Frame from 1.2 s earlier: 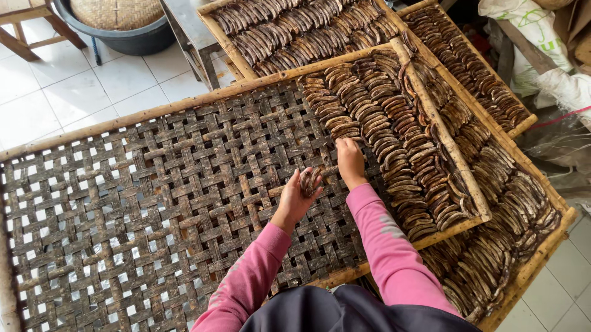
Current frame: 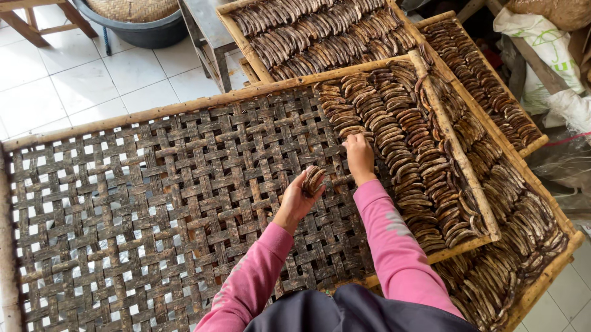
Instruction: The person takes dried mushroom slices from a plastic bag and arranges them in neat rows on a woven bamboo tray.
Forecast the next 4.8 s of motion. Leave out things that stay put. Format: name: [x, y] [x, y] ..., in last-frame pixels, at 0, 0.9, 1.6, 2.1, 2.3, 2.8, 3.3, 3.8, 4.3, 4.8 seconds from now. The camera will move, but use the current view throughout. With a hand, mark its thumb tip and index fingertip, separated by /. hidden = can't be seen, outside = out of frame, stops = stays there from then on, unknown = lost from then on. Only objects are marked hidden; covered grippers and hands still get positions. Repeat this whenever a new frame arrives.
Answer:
bunch of dried brown slices: [313, 180] [310, 173] [302, 170] [301, 172] [301, 170] [297, 174] [296, 177] [284, 192] outside outside
left hand: [303, 172]/[313, 166] [294, 163]/[310, 160] [295, 166]/[301, 159] [293, 167]/[298, 158] [289, 165]/[299, 160] [290, 169]/[293, 160] [290, 173]/[292, 165] [274, 188]/[283, 180] outside outside
right hand: [346, 142]/[348, 142] [340, 133]/[340, 128] [324, 133]/[330, 124] [344, 119]/[342, 118] [325, 139]/[323, 139] [326, 127]/[334, 111] [330, 117]/[331, 114] [280, 211]/[278, 204] outside/[175, 326] outside

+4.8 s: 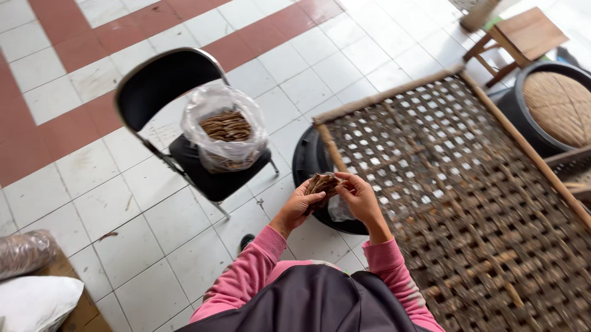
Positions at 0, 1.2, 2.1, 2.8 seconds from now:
bunch of dried brown slices: [322, 186] [189, 113] [194, 112] [189, 117]
left hand: [322, 193]/[325, 177] [194, 112]/[187, 106] [201, 113]/[197, 112] [196, 114]/[189, 117]
right hand: [336, 187]/[335, 173] [226, 127]/[228, 124] [209, 98]/[205, 100] [212, 109]/[210, 107]

